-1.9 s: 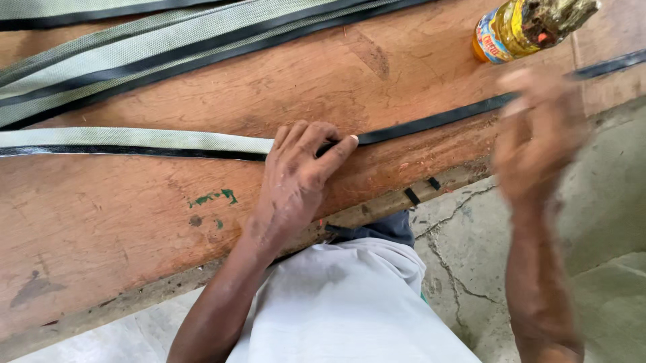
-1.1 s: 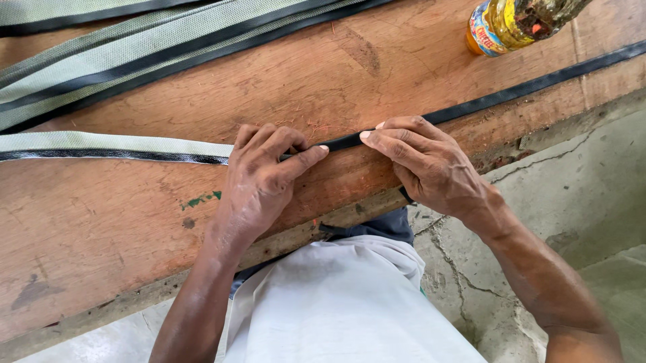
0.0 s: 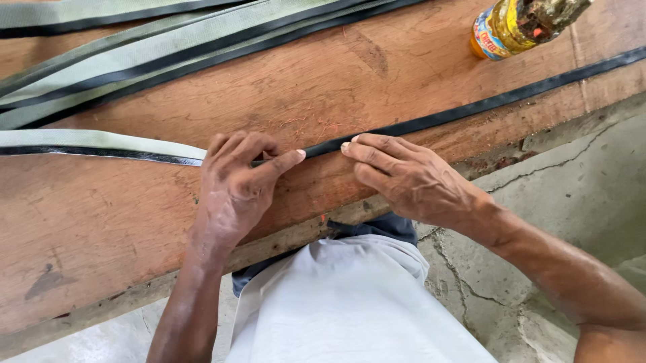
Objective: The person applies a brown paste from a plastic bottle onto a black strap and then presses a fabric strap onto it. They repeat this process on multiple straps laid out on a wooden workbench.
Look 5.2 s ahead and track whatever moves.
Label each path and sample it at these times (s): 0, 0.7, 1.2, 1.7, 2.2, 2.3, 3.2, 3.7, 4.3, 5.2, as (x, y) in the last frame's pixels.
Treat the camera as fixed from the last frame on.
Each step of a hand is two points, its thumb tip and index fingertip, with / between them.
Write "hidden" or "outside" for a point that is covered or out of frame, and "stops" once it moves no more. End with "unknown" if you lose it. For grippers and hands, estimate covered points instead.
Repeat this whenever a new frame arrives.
long black strap with pale fabric backing: (323, 148) (309, 148) (299, 150) (296, 153) (286, 147) (283, 151) (262, 157) (249, 164) (242, 167) (229, 172)
left hand: (277, 157)/(304, 155) (271, 171)/(296, 156) (260, 168)/(284, 158) (251, 178)/(278, 161) (252, 175)/(277, 159) (245, 176)/(269, 159) (230, 185)/(249, 163) (201, 197)/(225, 176) (213, 196)/(227, 178) (188, 199)/(205, 182)
right hand: (374, 183)/(357, 166) (362, 181)/(327, 147) (346, 179)/(329, 168) (347, 176)/(331, 163) (320, 177)/(297, 156) (318, 181)/(303, 164) (302, 187)/(276, 164) (310, 187)/(279, 174) (295, 186)/(257, 168) (283, 196)/(244, 177)

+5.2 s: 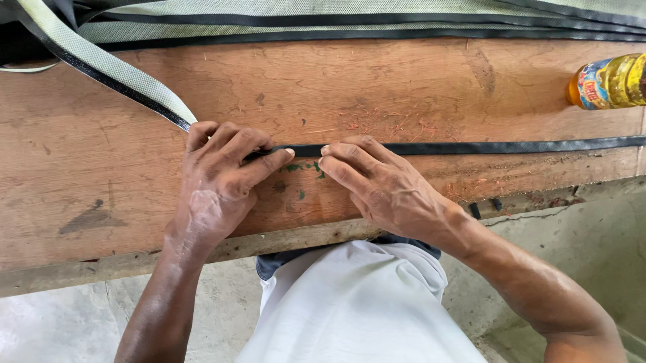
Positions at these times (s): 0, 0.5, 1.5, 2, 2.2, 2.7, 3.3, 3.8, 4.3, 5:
long black strap with pale fabric backing: (308, 151) (328, 148) (458, 151) (453, 152) (446, 151) (427, 150) (423, 150) (406, 146) (396, 148) (384, 149)
left hand: (261, 168)/(285, 155) (244, 159)/(274, 156) (408, 168)/(446, 154) (405, 167)/(437, 155) (404, 167)/(437, 154) (375, 162)/(412, 155) (373, 166)/(405, 157) (365, 160)/(398, 151) (341, 162)/(377, 154) (350, 169)/(376, 154)
right hand: (348, 187)/(322, 160) (412, 173)/(385, 141) (487, 179)/(479, 155) (479, 182)/(472, 157) (468, 188)/(456, 160) (459, 191)/(451, 174) (458, 189)/(448, 168) (431, 186)/(425, 167) (436, 188)/(422, 167) (415, 181)/(396, 150)

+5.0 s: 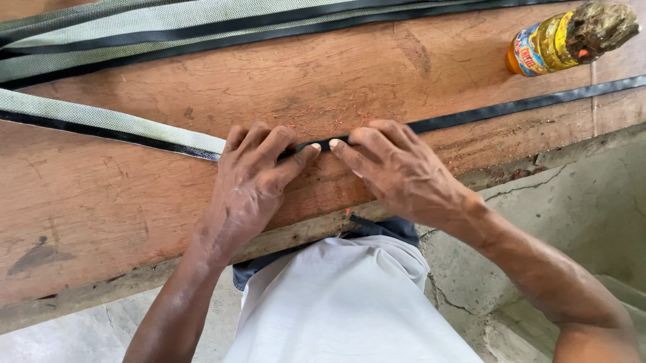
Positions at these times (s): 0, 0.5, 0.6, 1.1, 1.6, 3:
long black strap with pale fabric backing: (325, 144) (306, 149) (306, 149) (301, 152) (289, 156) (268, 164)
left hand: (292, 169)/(315, 151) (261, 168)/(289, 156) (260, 175)/(288, 158) (268, 177)/(288, 157) (237, 182)/(266, 166) (225, 195)/(246, 171)
right hand: (364, 172)/(338, 143) (357, 182)/(323, 152) (357, 183)/(323, 152) (342, 185)/(318, 158) (349, 197)/(307, 163) (312, 199)/(289, 179)

